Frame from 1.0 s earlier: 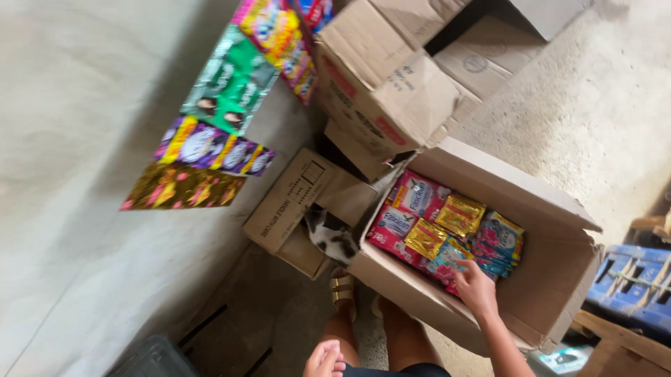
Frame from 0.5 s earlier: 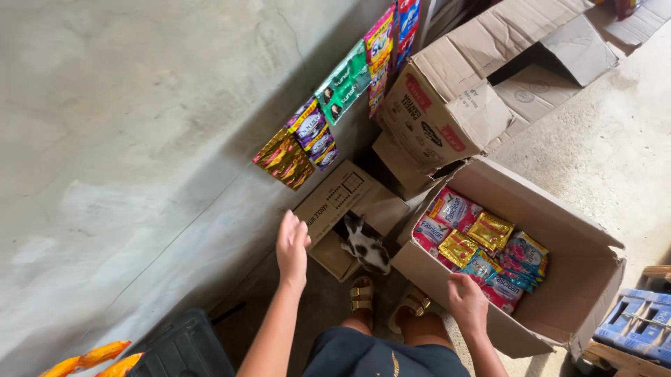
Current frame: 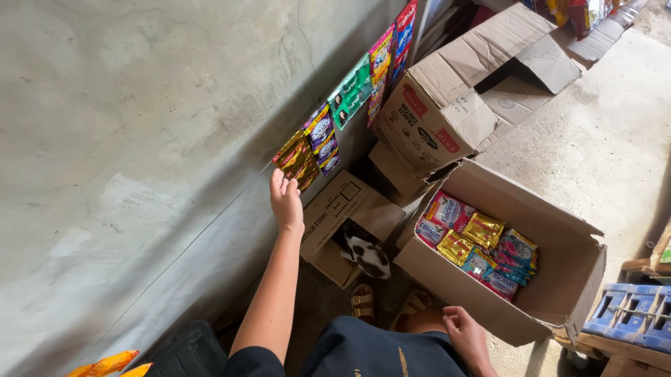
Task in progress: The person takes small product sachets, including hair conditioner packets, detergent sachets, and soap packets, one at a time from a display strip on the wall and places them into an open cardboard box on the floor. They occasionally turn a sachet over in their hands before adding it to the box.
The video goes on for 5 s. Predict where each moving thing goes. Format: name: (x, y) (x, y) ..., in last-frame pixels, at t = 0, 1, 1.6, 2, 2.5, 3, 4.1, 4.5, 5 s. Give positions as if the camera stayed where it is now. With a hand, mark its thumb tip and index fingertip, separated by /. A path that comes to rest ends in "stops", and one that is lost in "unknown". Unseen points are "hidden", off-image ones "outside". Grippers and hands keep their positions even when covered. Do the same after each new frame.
gold Keratin conditioner sachet strip: (297, 160) (318, 174) (439, 283) (456, 299) (457, 281) (426, 288) (392, 266) (409, 292) (436, 275)
left hand: (293, 179)/(277, 168) (293, 185)/(295, 154) (405, 251)/(421, 249) (419, 288)/(413, 212) (415, 237)/(454, 241) (375, 206)/(408, 192) (346, 178)/(364, 156) (356, 205)/(370, 182) (379, 242)/(415, 232)
right hand: (446, 316)/(447, 309) (404, 254)/(399, 240) (450, 283)/(445, 246) (480, 306)/(468, 263) (507, 291)/(489, 253) (455, 308)/(438, 279) (448, 372)/(428, 345) (493, 348)/(463, 317) (475, 278)/(458, 241)

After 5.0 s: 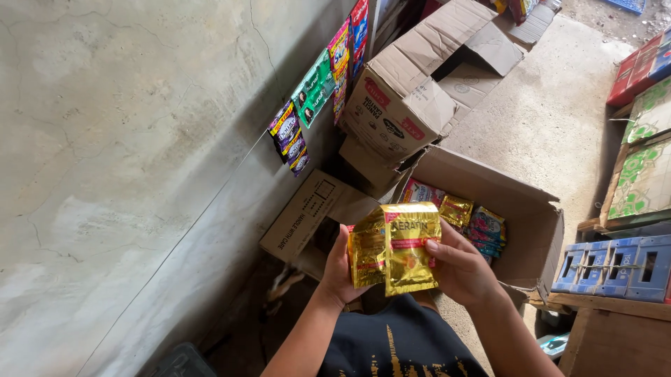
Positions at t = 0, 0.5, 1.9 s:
gold Keratin conditioner sachet strip: (398, 248) (373, 271) (400, 259)
left hand: (342, 225)/(376, 212) (323, 222)/(355, 205) (381, 245)/(386, 226)
right hand: (431, 243)/(414, 213) (398, 275)/(384, 255) (414, 264)/(410, 245)

